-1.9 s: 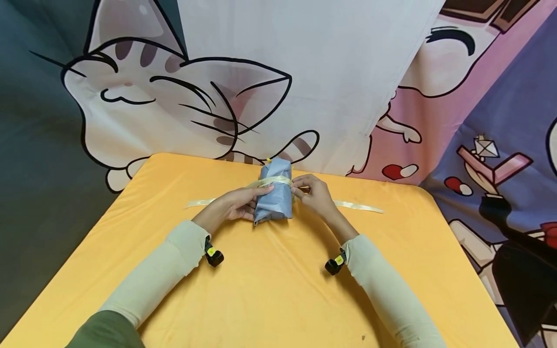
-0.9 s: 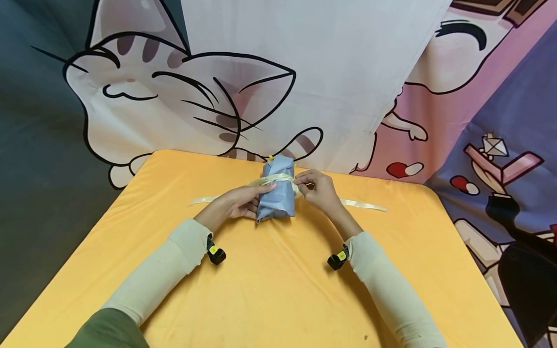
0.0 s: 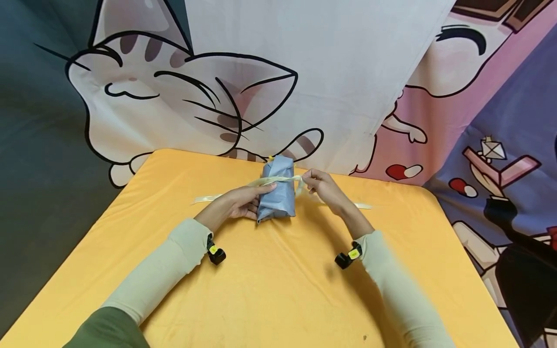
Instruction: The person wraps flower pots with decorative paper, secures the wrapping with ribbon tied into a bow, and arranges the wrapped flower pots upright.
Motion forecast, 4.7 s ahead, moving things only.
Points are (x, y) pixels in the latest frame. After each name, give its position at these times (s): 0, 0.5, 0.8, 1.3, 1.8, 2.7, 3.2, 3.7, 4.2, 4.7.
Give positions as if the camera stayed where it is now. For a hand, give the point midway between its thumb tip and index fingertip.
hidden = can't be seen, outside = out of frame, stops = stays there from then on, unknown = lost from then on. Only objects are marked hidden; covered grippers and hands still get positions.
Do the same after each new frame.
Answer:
left hand: (271, 195) (272, 195) (272, 195) (271, 195) (271, 191) (263, 189) (252, 193) (238, 193) (236, 197) (237, 198)
right hand: (300, 182) (298, 173) (295, 170) (313, 190) unknown

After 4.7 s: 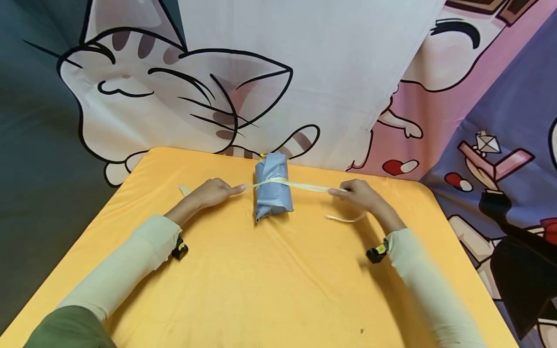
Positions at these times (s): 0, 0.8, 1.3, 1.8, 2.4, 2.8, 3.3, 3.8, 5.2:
left hand: (234, 195) (236, 193) (247, 192) (246, 184) (256, 166) (263, 169) (266, 175) stops
right hand: (337, 196) (272, 178) (267, 182) (267, 182) (267, 182) (267, 181) (268, 180) (268, 170) (356, 185)

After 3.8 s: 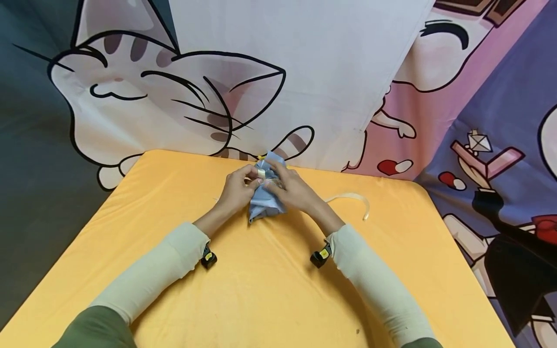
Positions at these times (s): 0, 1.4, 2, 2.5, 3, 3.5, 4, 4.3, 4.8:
left hand: (260, 179) (260, 180) (258, 183) (257, 184) (256, 184) (257, 181) (254, 175) (244, 176) (204, 177)
right hand: (262, 172) (351, 186) (277, 143) (263, 172) (258, 180) (262, 182) stops

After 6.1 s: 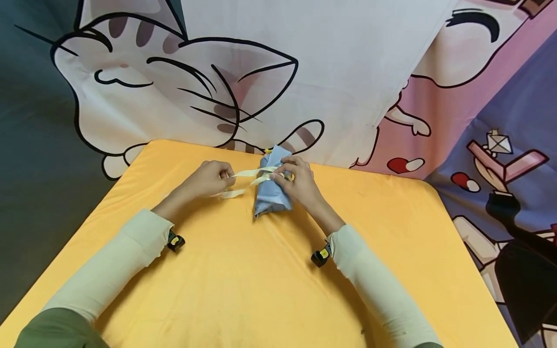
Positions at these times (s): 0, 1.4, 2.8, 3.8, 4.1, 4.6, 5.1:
pale yellow ribbon: (264, 174) (280, 186) (278, 178) (281, 178) (282, 179) (283, 178) (278, 174)
left hand: (233, 181) (283, 177) (275, 175) stops
right hand: (272, 176) (275, 174) (279, 173) (286, 183) (297, 198) (313, 188) (284, 176)

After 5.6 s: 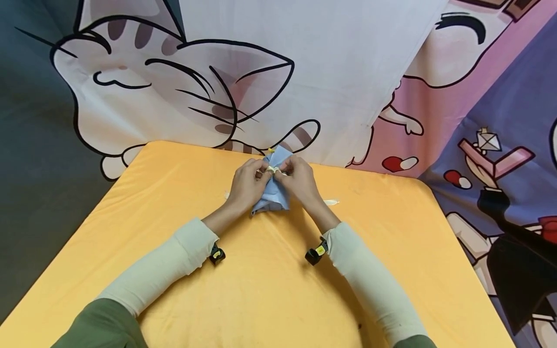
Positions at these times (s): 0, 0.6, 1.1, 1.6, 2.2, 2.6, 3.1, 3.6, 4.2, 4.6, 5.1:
left hand: (271, 172) (269, 176) (269, 176) (268, 177) (266, 177) (262, 173) (252, 173) (250, 176) (250, 178) (247, 172) (261, 176)
right hand: (277, 172) (273, 169) (276, 172) (272, 170) (276, 166) (287, 166) (300, 175) (302, 180) (300, 183) (300, 180) (289, 175)

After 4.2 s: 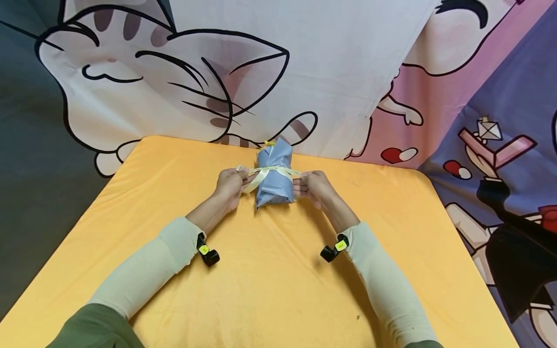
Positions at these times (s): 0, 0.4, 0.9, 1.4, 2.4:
pale yellow ribbon: (272, 169) (271, 169) (269, 169) (269, 168) (254, 171)
left hand: (246, 173) (243, 167) (257, 171) (263, 170) (265, 169)
right hand: (298, 177) (297, 174) (286, 169) (275, 175) (291, 173)

